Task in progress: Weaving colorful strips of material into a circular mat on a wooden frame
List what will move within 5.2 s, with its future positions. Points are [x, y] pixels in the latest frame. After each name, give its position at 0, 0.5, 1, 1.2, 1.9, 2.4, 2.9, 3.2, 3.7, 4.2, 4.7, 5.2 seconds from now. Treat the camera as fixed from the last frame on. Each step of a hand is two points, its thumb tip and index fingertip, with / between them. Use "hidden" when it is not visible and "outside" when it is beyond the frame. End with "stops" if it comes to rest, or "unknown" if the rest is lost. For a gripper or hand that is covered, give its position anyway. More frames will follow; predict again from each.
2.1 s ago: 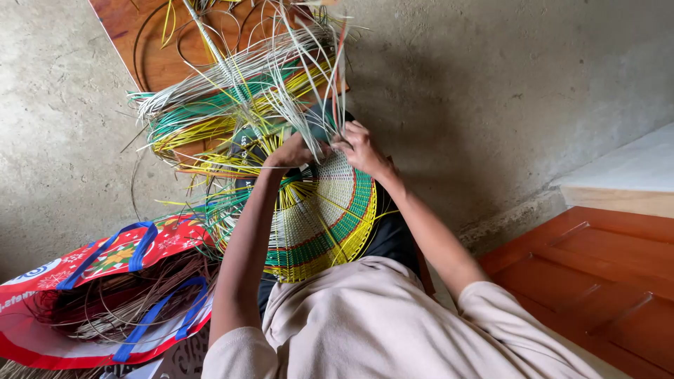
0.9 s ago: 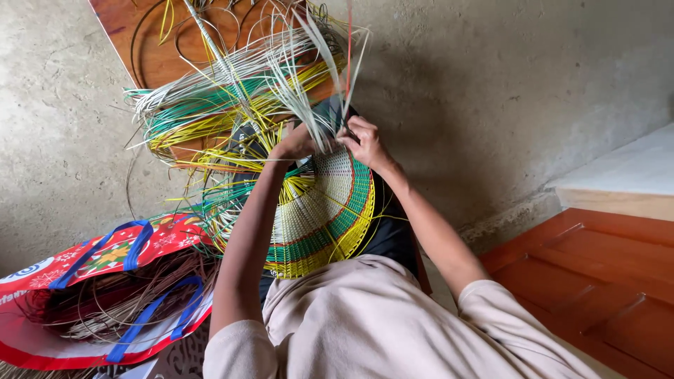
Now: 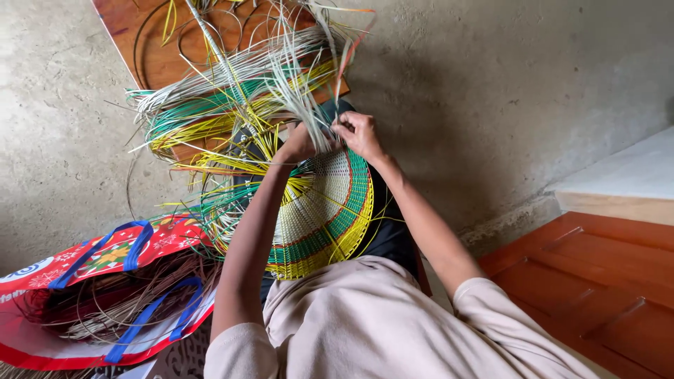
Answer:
left hand: [330, 141]/[325, 145] [334, 136]/[329, 139] [306, 122]/[318, 116] [328, 136]/[324, 130] [328, 136]/[329, 135] [338, 139]/[331, 139] [327, 132]/[324, 137] [335, 133]/[331, 135] [341, 135]/[330, 132] [343, 125]/[327, 126] [344, 126]/[328, 121] [344, 133]/[325, 125]
right hand: [330, 129]/[335, 128] [339, 133]/[342, 132] [332, 130]/[337, 129] [327, 116]/[330, 115] [328, 124]/[331, 123] [336, 132]/[341, 132] [334, 133]/[336, 128] [334, 121]/[337, 123] [337, 139]/[340, 134] [333, 124]/[332, 117] [334, 127]/[335, 120] [342, 110]/[338, 117]

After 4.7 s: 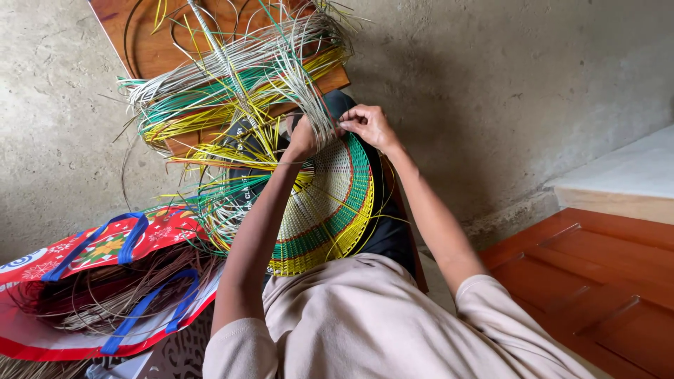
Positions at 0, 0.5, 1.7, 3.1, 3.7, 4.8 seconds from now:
circular woven mat with loose strip ends: [311, 208] [312, 209] [310, 208] [300, 220] [297, 201] [309, 206]
left hand: [349, 125]/[332, 120] [349, 133]/[329, 124] [338, 108]/[335, 101] [289, 71]/[285, 72] [271, 64]/[265, 67] [353, 183]/[348, 135]
right hand: [338, 126]/[340, 119] [347, 110]/[343, 116] [306, 161]/[320, 130] [336, 174]/[341, 172] [361, 163]/[375, 182] [446, 187]/[450, 195]

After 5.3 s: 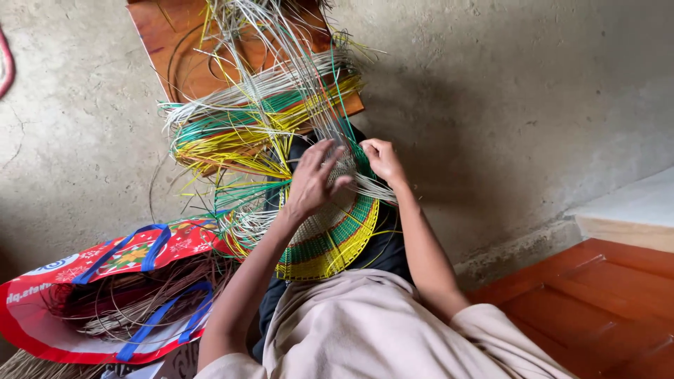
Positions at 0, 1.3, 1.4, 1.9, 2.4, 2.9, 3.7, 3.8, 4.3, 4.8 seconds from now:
circular woven mat with loose strip ends: [316, 219] [352, 200] [354, 200] [351, 201] [348, 198] [362, 201] [375, 201] [370, 203] [371, 203] [366, 207]
left hand: [349, 178]/[342, 148] [382, 113]/[377, 105] [385, 117]/[377, 109] [375, 103]/[361, 105] [377, 106]/[371, 106] [396, 118]/[391, 115] [416, 149]/[417, 129] [418, 153]/[421, 132] [413, 133]/[413, 128] [405, 138]/[403, 135]
right hand: [364, 145]/[359, 143] [401, 121]/[390, 117] [403, 122]/[392, 120] [390, 127]/[383, 125] [400, 157]/[396, 159] [398, 116]/[399, 126] [447, 112]/[440, 123] [428, 118]/[424, 135] [432, 115]/[433, 128] [381, 173]/[379, 184]

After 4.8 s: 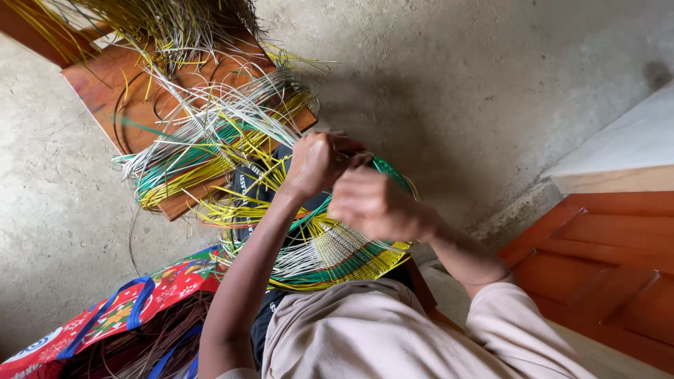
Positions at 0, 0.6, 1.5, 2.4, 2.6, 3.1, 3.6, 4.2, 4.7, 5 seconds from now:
circular woven mat with loose strip ends: [337, 232] [338, 228] [334, 230] [333, 229] [333, 230] [328, 230] [334, 227] [321, 223] [312, 224] [314, 224]
left hand: [360, 158]/[358, 155] [352, 141]/[336, 143] [331, 144]/[327, 139] [350, 145]/[345, 145] [339, 146]/[335, 145] [343, 147]/[332, 146] [357, 155]/[348, 134] [334, 158]/[332, 155] [294, 185]/[292, 187] [289, 189]/[291, 194]
right hand: [335, 203]/[337, 212] [372, 146]/[376, 160] [342, 221]/[316, 222] [371, 101]/[364, 116] [334, 183]/[334, 191] [345, 130]/[359, 142] [368, 95]/[363, 108] [349, 130]/[341, 134] [326, 137]/[321, 137] [323, 137]/[318, 138]

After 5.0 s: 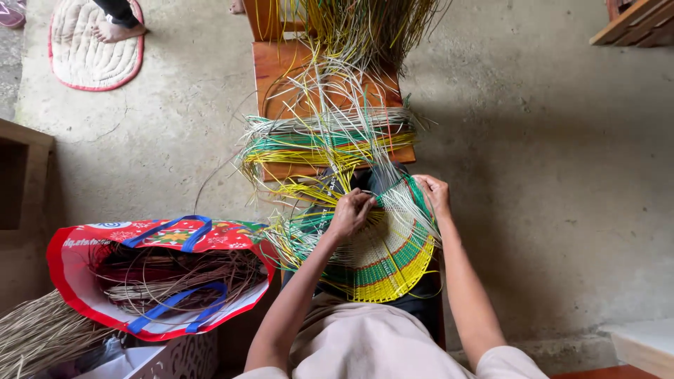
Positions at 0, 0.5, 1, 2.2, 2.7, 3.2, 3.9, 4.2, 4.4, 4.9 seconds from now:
right hand: [417, 177]/[412, 176] [410, 174]/[408, 173] [407, 172]/[405, 170] [411, 179]/[411, 173] [412, 179]/[408, 175] [414, 182]/[407, 175] [414, 182]/[406, 174] [414, 183]/[406, 176] [413, 183]/[407, 178] [394, 185]/[384, 176]

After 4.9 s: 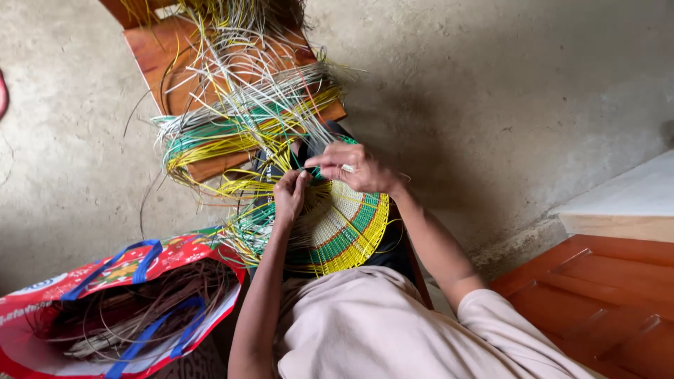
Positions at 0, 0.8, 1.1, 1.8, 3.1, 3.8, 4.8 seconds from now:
circular woven mat with loose strip ends: [332, 213] [326, 215] [325, 216] [320, 213] [324, 201] stops
left hand: [304, 172]/[310, 178] [296, 193]/[296, 202] [294, 198]/[295, 205] [245, 264]/[259, 268] [259, 259]/[267, 263] [270, 258]/[265, 251] [270, 255]/[261, 249]
right hand: [324, 164]/[311, 159] [325, 167]/[320, 166] [324, 171]/[319, 170] [319, 170]/[311, 166] [264, 261]/[256, 262] [268, 254]/[270, 259] [258, 252]/[257, 258]

